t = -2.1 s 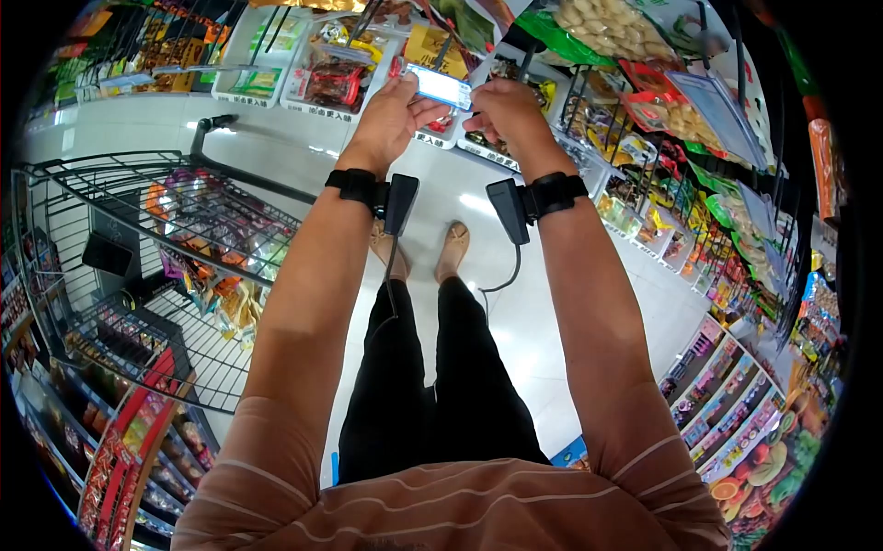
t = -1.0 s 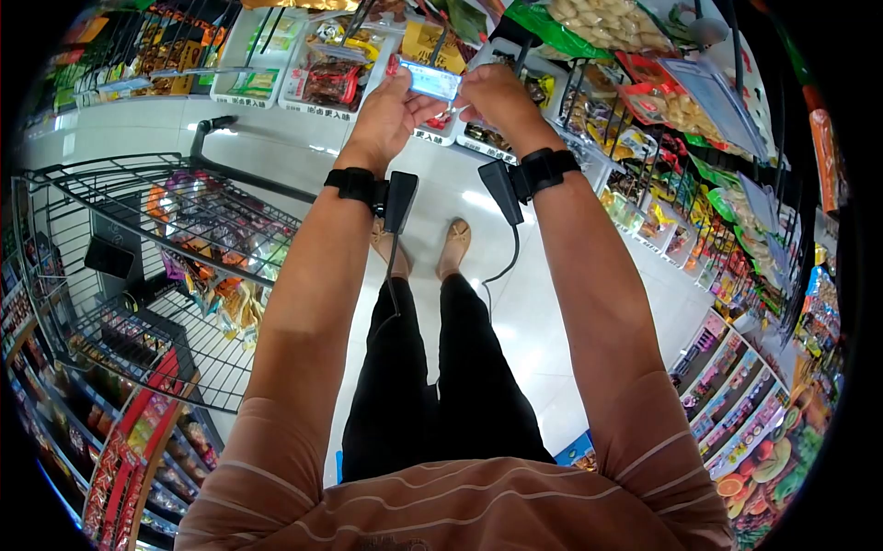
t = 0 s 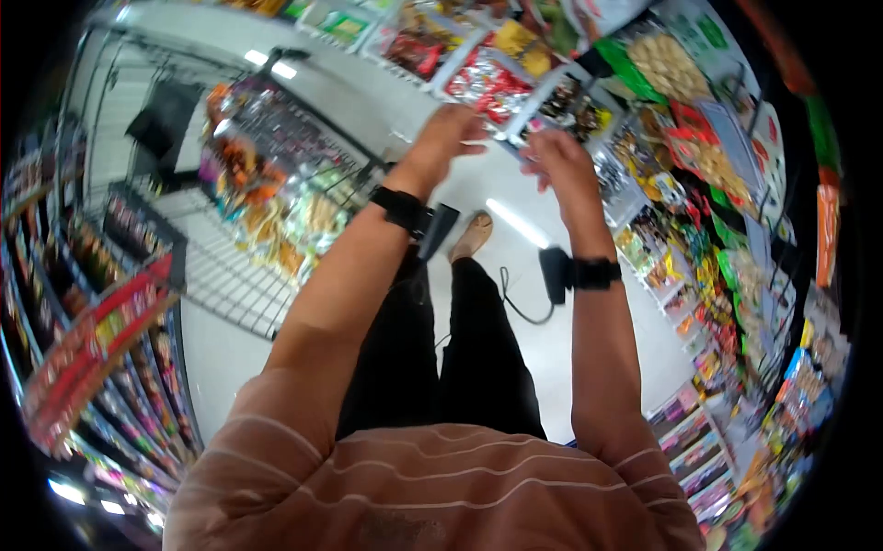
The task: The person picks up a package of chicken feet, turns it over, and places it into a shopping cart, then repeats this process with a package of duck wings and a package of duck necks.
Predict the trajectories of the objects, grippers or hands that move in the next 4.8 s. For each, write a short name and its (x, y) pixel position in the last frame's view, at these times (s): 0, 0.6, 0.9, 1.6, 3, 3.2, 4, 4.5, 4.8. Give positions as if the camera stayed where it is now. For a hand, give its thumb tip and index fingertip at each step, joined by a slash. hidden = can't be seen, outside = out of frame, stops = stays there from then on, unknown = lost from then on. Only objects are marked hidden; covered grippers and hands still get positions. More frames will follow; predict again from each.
light green chicken snack pouch: hidden hidden (305, 224) (261, 237) (370, 306) (404, 304) (511, 247) (551, 246) (563, 252)
left hand: (472, 106)/(479, 113) (252, 238)/(266, 234) (296, 220)/(290, 214) (255, 241)/(249, 232) (306, 270)/(337, 256) (342, 267)/(370, 248) (488, 226)/(496, 220) (529, 222)/(532, 219) (559, 220)/(578, 227)
right hand: (539, 137)/(531, 139) (448, 249)/(441, 242) (435, 269)/(430, 263) (356, 288)/(358, 274) (457, 308)/(455, 287) (470, 306)/(464, 282) (539, 248)/(535, 238) (564, 254)/(563, 236) (547, 290)/(558, 262)

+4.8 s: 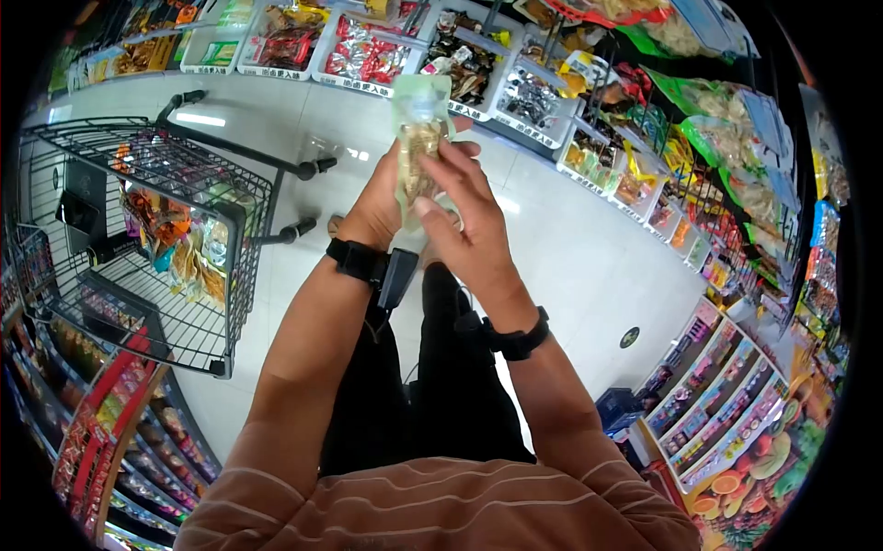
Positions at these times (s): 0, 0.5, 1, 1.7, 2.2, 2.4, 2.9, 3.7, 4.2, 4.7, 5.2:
light green chicken snack pouch: (421, 145) (491, 135) (499, 102) (484, 61) (483, 54) (482, 38) (490, 14) stops
light green chicken snack pouch: hidden hidden hidden hidden hidden hidden hidden (198, 234) (208, 228) (132, 279) (136, 254)
left hand: (421, 120)/(463, 126) (464, 114)/(472, 127) (468, 79)/(462, 82) (456, 42)/(455, 45) (456, 43)/(456, 41) (450, 81)/(441, 76) (401, 216)/(399, 208) (187, 217)/(210, 225) (215, 236)/(226, 238) (133, 309)/(142, 294) (141, 288)/(155, 269)
right hand: (426, 206)/(427, 163) (484, 171)/(488, 148) (504, 112)/(498, 108) (489, 69)/(485, 62) (490, 63)/(486, 58) (489, 50)/(493, 42) (475, 129)/(470, 128) (273, 263)/(276, 267) (258, 280)/(262, 282) (158, 294)/(170, 273) (165, 256)/(164, 252)

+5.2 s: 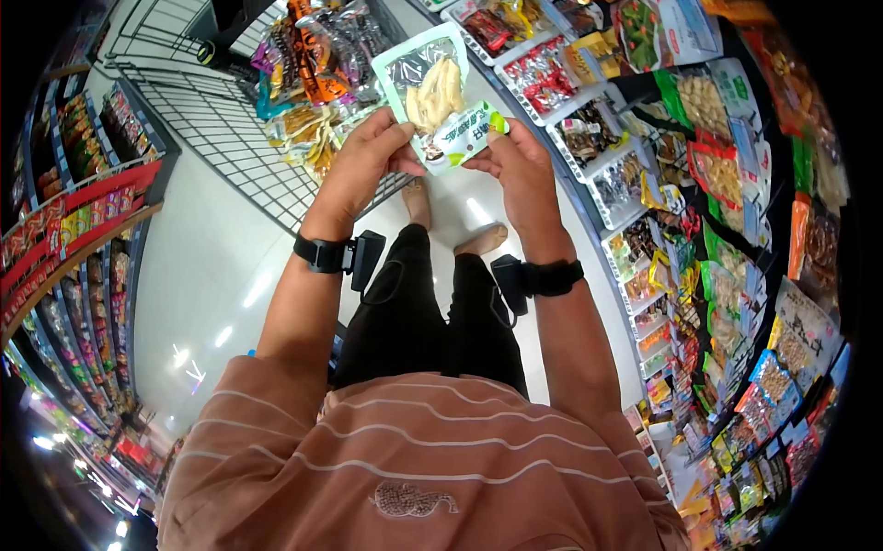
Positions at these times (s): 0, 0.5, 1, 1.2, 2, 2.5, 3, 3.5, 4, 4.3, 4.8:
light green chicken snack pouch: (436, 99) (615, 167) (636, 230) (651, 246) (680, 238) (649, 214) (657, 184) (653, 171) (660, 171) (659, 167) (654, 148)
left hand: (411, 124)/(422, 121) (505, 175)/(544, 129) (586, 176)/(581, 172) (594, 184)/(586, 181) (619, 229)/(630, 205) (616, 172)/(611, 176) (625, 144)/(623, 143) (622, 130)/(623, 126) (632, 128)/(631, 125) (635, 122)/(635, 118) (562, 174)/(561, 171)
right hand: (494, 135)/(476, 126) (590, 175)/(579, 162) (633, 212)/(619, 197) (630, 221)/(612, 209) (632, 216)/(621, 205) (622, 207)/(615, 198) (633, 175)/(631, 167) (632, 161)/(629, 155) (641, 159)/(638, 152) (640, 152)/(636, 146) (623, 154)/(623, 154)

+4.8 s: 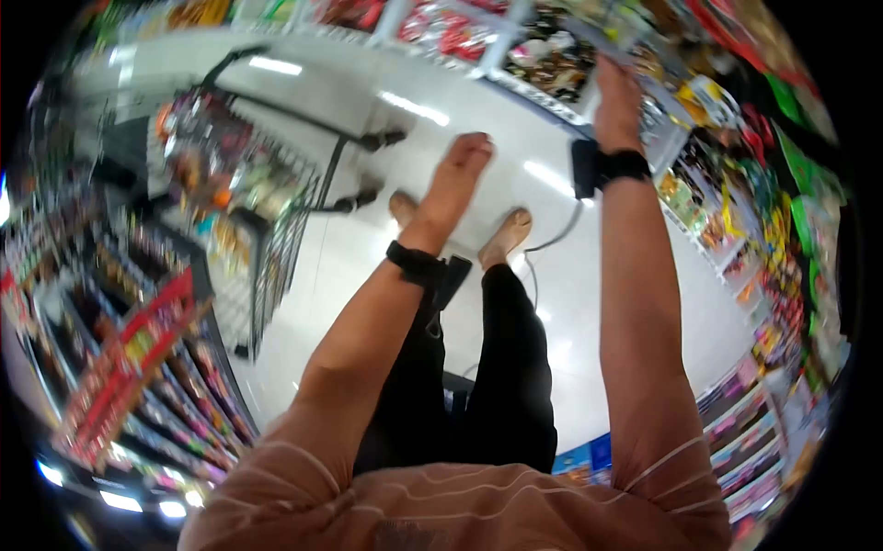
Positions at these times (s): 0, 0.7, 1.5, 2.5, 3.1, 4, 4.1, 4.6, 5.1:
light green chicken snack pouch: (594, 24) outside stops
light green chicken snack pouch: hidden (192, 238) (264, 201) (92, 328) (85, 355) (122, 426) (144, 439) (454, 313) (589, 135)
left hand: (485, 152)/(489, 144) (149, 228)/(168, 219) (262, 211)/(267, 206) (112, 327)/(106, 301) (77, 327)/(97, 311) (167, 397)/(136, 360) (155, 369)/(134, 324) (463, 218)/(472, 208) (562, 85)/(563, 91)
right hand: (591, 59)/(598, 57) (371, 282)/(378, 277) (280, 322)/(290, 316) (102, 314)/(117, 298) (94, 310)/(130, 299) (183, 346)/(191, 305) (220, 352)/(224, 308) (513, 246)/(493, 222) (594, 118)/(584, 107)

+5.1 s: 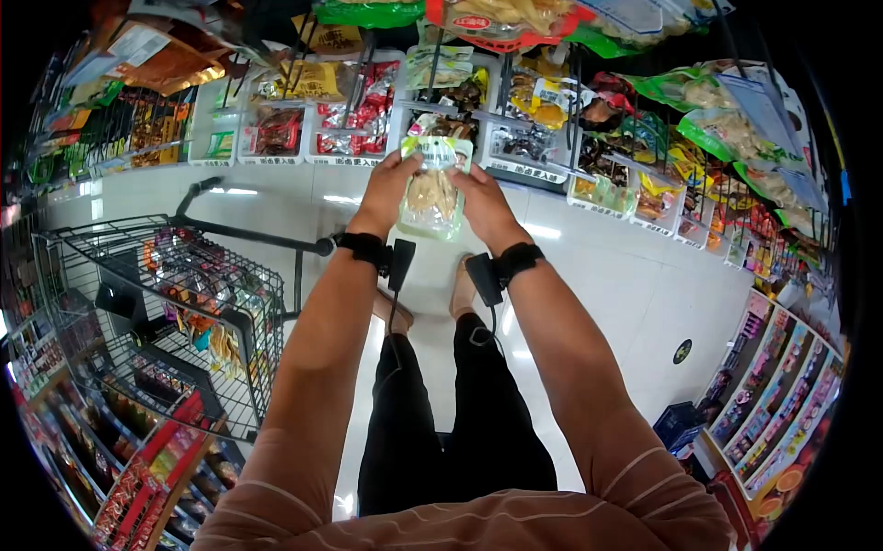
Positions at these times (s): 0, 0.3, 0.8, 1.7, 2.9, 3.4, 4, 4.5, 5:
light green chicken snack pouch: (433, 186) (426, 142) (429, 125) (443, 86) (436, 52) stops
light green chicken snack pouch: (241, 324) (241, 324) (241, 324) (241, 324) (241, 324) (247, 317) (188, 348) (157, 403) (195, 397)
left hand: (419, 155)/(425, 158) (410, 118)/(415, 120) (408, 108)/(414, 103) (416, 77)/(413, 72) (182, 330)/(189, 327) (243, 319)/(231, 317) (182, 353)/(184, 348) (145, 399)/(143, 378) (155, 402)/(189, 403)
right hand: (451, 168)/(445, 162) (448, 129)/(442, 124) (447, 116)/(441, 114) (455, 101)/(454, 99) (294, 329)/(300, 332) (266, 368)/(275, 373) (237, 386)/(245, 383) (164, 414)/(129, 401) (186, 400)/(192, 378)

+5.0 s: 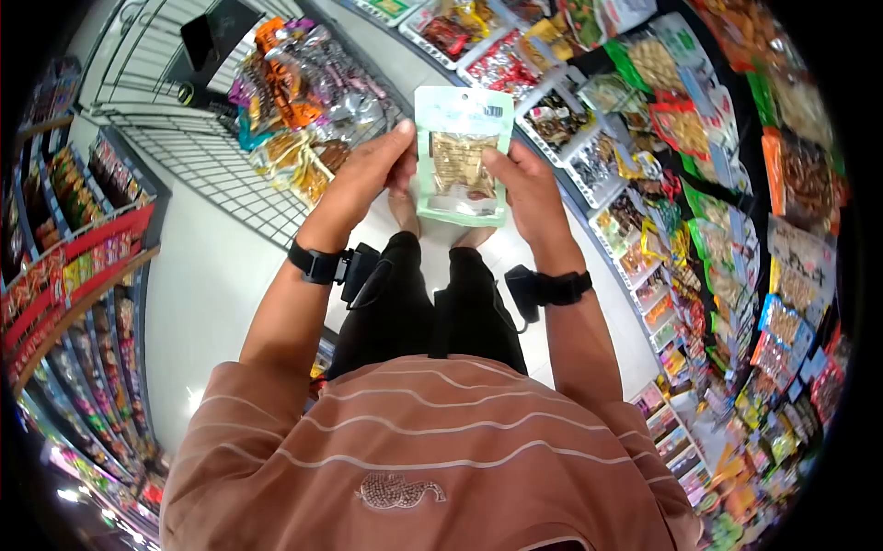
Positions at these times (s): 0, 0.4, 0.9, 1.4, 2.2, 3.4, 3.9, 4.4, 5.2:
light green chicken snack pouch: (462, 156) (512, 168) (572, 168) (578, 177) (574, 171) (587, 121) (611, 97) stops
left hand: (407, 127)/(423, 157) (488, 159)/(494, 160) (586, 218)/(586, 192) (568, 176)/(556, 159) (568, 168)/(561, 158) (562, 145)/(558, 127) (528, 193)/(522, 178) (370, 89)/(370, 97) (307, 140)/(293, 135)
right hand: (492, 151)/(479, 142) (546, 173)/(530, 164) (598, 179)/(570, 163) (611, 185)/(588, 169) (588, 178)/(583, 173) (599, 131)/(595, 127) (591, 143)/(587, 142) (507, 201)/(497, 205) (448, 189)/(437, 194)

